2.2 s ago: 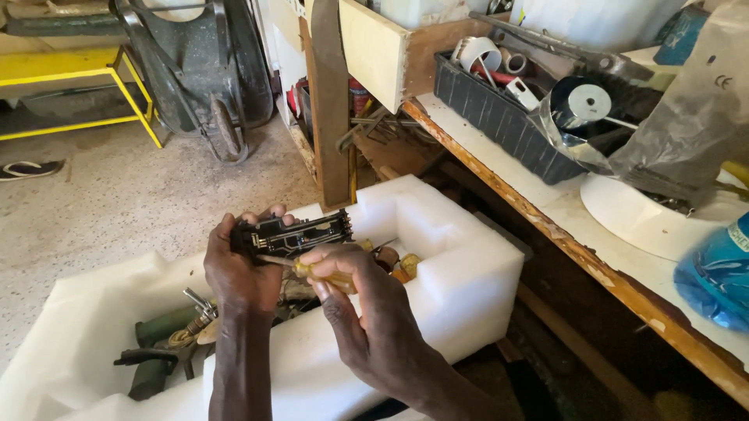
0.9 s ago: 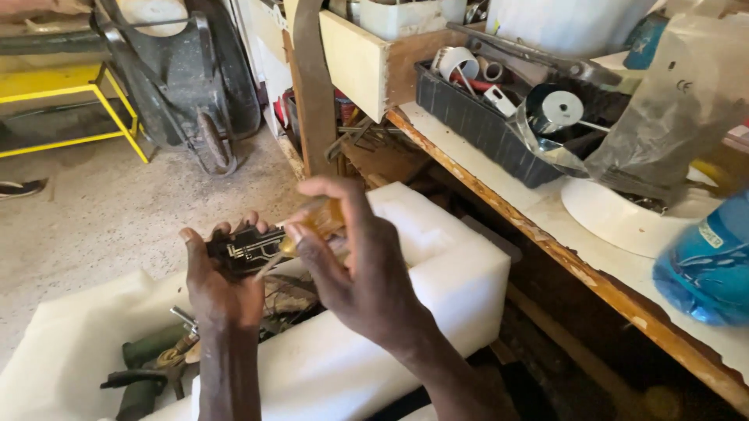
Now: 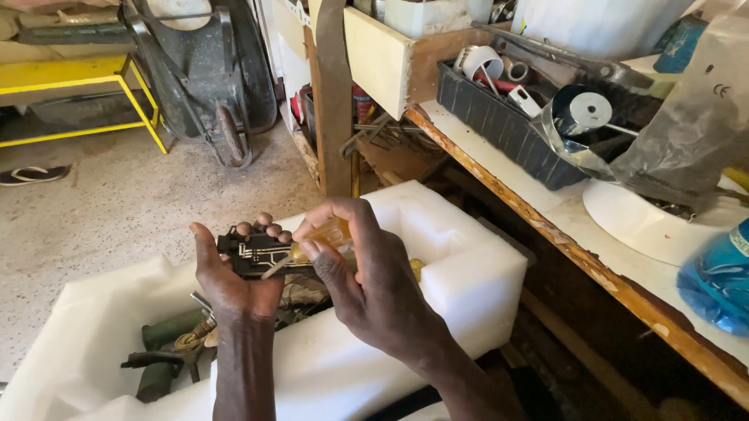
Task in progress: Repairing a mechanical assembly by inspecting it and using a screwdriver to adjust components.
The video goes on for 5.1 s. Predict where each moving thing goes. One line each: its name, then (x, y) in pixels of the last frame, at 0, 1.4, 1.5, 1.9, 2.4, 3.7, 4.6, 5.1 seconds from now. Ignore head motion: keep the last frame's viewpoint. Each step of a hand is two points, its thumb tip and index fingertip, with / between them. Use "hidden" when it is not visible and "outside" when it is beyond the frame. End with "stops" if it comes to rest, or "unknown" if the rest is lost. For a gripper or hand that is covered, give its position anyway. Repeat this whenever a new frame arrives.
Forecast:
yellow-handled screwdriver: (302, 249) (313, 252) (312, 253) (311, 252) (359, 251) (350, 287) (321, 259) (315, 243)
left hand: (193, 225)/(245, 237) (197, 227)/(240, 236) (199, 227)/(242, 235) (198, 228)/(241, 236) (185, 232)/(236, 232) (219, 227)/(269, 203) (226, 223)/(266, 205) (230, 224)/(270, 205)
right hand: (312, 249)/(312, 227) (330, 254)/(324, 235) (328, 253)/(326, 235) (327, 252)/(323, 237) (382, 242)/(388, 216) (354, 215)/(342, 219) (336, 248)/(340, 235) (341, 250)/(340, 232)

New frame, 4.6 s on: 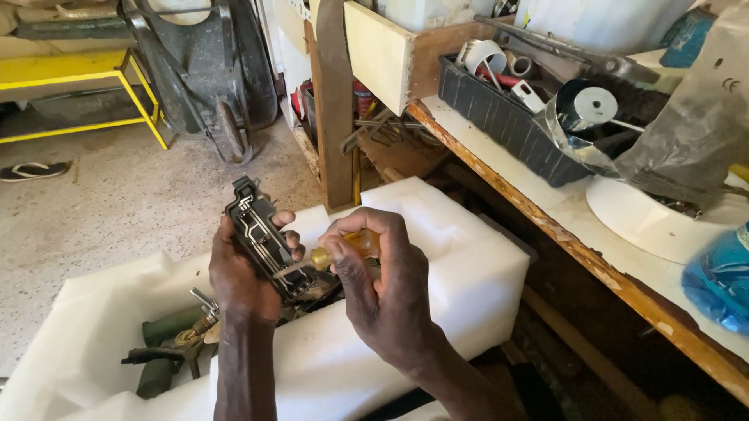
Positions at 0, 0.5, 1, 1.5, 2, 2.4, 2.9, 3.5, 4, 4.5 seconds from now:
yellow-handled screwdriver: (322, 256) (317, 240) (305, 241) (316, 267) (317, 282) (324, 235) (330, 264) (328, 273) (319, 264) (393, 251)
left hand: (226, 220)/(266, 201) (230, 220)/(271, 201) (230, 219)/(267, 206) (223, 226)/(265, 204) (222, 228)/(263, 208) (226, 224)/(266, 205) (221, 234)/(260, 213) (215, 234)/(249, 220) (215, 234)/(252, 221) (218, 238)/(248, 215)
right hand: (338, 245)/(342, 232) (343, 247)/(341, 228) (324, 243)/(316, 225) (332, 269)/(327, 253) (331, 269)/(328, 252) (340, 249)/(339, 226) (347, 274)/(339, 257) (333, 281)/(332, 270) (331, 275)/(324, 267) (428, 227)/(436, 201)

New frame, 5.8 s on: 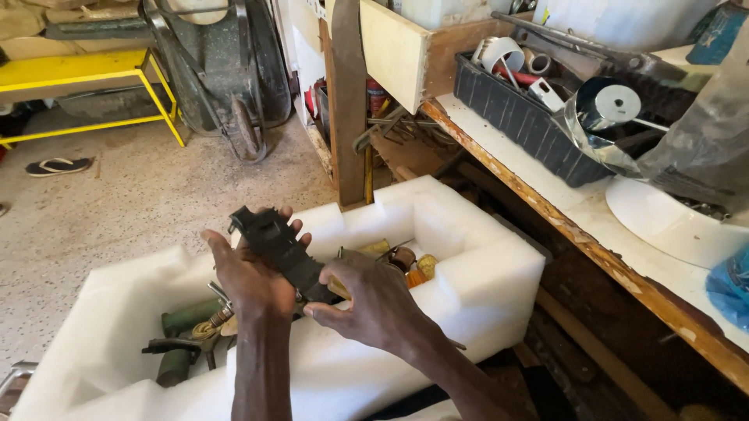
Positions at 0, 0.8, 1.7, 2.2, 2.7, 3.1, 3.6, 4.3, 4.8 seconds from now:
black plastic assembly with metal tracks: (283, 254) (247, 274) (211, 315) (289, 258) (289, 262) (295, 258) (290, 260) stops
yellow-handled screwdriver: (342, 288) (344, 301) (344, 329) (351, 313) (401, 210) (388, 223) (352, 251) (343, 285) (349, 281)
left hand: (200, 234)/(270, 211) (170, 249)/(218, 230) (141, 291)/(189, 273) (224, 226)/(265, 219) (221, 240)/(259, 227) (231, 228)/(271, 211) (219, 231)/(263, 209) (212, 233)/(261, 221) (222, 234)/(264, 222)
right hand: (309, 308)/(329, 286) (325, 311)/(336, 302) (335, 329)/(349, 327) (342, 322)/(354, 317) (396, 173)/(382, 197) (424, 175)/(413, 201) (363, 263)/(373, 249) (344, 295)/(338, 274) (351, 290)/(348, 275)

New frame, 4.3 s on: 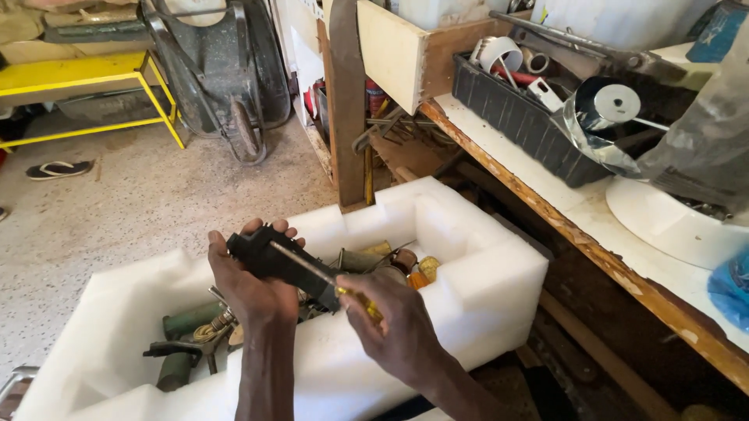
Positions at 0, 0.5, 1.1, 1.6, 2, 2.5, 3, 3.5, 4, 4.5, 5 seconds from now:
black plastic assembly with metal tracks: (287, 265) (290, 267) (284, 268) (284, 268) (282, 269) (280, 269) (281, 268) (277, 271) (283, 265) (285, 252) (254, 251)
yellow-handled screwdriver: (343, 290) (349, 286) (369, 294) (355, 308) (364, 297) (366, 296) (356, 306) (360, 301) (383, 239) (358, 238) (349, 252)
left hand: (210, 239)/(260, 227) (221, 239)/(263, 227) (208, 245)/(252, 230) (210, 243)/(255, 228) (209, 245)/(252, 230) (203, 247)/(250, 231) (206, 245)/(252, 229) (202, 248)/(249, 232) (204, 243)/(250, 224) (214, 239)/(267, 209) (211, 245)/(270, 213)
right hand: (343, 301)/(337, 279) (350, 295)/(347, 279) (372, 299)/(366, 290) (357, 311)/(351, 303) (366, 306)/(361, 292) (368, 306)/(364, 290) (358, 318)/(352, 299) (363, 313)/(359, 295) (367, 264)/(374, 260) (339, 268)/(346, 263) (339, 269)/(345, 271)

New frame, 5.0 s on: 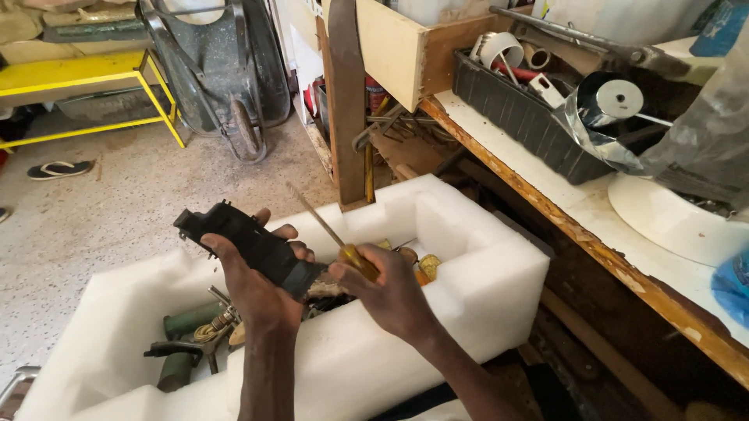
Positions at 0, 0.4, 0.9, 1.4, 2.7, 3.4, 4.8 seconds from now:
black plastic assembly with metal tracks: (252, 249) (249, 248) (262, 247) (258, 248) (323, 225) (304, 261) (334, 375)
yellow-handled screwdriver: (348, 250) (362, 293) (359, 267) (365, 269) (403, 261) (396, 301) (396, 403)
metal tap with bent pipe: (197, 349) (197, 349) (197, 349) (197, 349) (197, 349) (197, 349) (192, 373)
left hand: (208, 243)/(267, 210) (223, 233)/(264, 212) (258, 229)/(290, 211) (243, 227)/(281, 214) (310, 243)/(284, 210) (271, 343)/(265, 337) outside/(216, 399)
right hand: (337, 267)/(344, 268) (363, 298)/(373, 292) (359, 266)/(390, 225) (383, 271)/(399, 247) (362, 208)/(353, 202) (350, 259)/(354, 262) (374, 418)/(381, 382)

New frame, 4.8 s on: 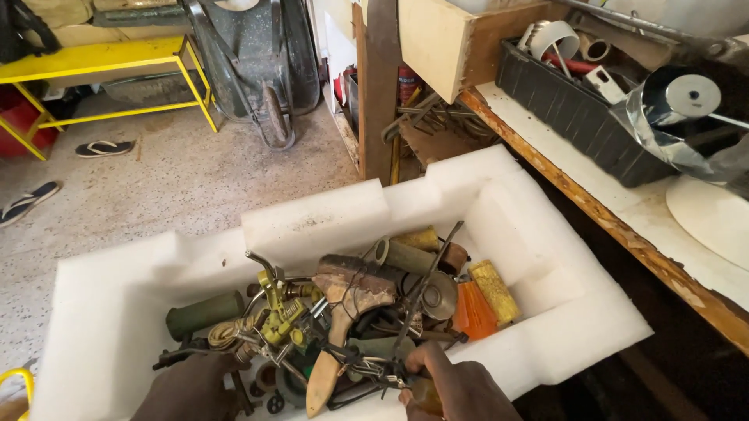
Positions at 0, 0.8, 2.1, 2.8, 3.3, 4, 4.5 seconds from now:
black plastic assembly with metal tracks: (365, 363) (362, 362) (361, 355) (364, 344) (362, 344) (363, 341) (361, 337)
yellow-handled screwdriver: (426, 395) (421, 387) (420, 377) (419, 364) (418, 363) (418, 358) (415, 354)
brass valve fitting: (281, 317) (281, 317) (281, 317) (223, 250) (247, 290) (256, 294) (260, 296)
metal tap with bent pipe: (228, 349) (236, 309) (251, 310) (264, 317) (264, 317) (273, 307) (267, 313)
left hand: (238, 397)/(248, 374) (231, 355)/(234, 324) (292, 326)/(284, 301) (204, 247)/(216, 242) (240, 287)/(258, 295) (272, 276)/(272, 285) (256, 328)/(258, 344)
right hand: (403, 408)/(411, 374) (406, 398)/(409, 371) (399, 382)/(405, 361) (399, 369)/(409, 351) (395, 368)/(407, 351) (398, 364)/(405, 343) (395, 362)/(402, 343)

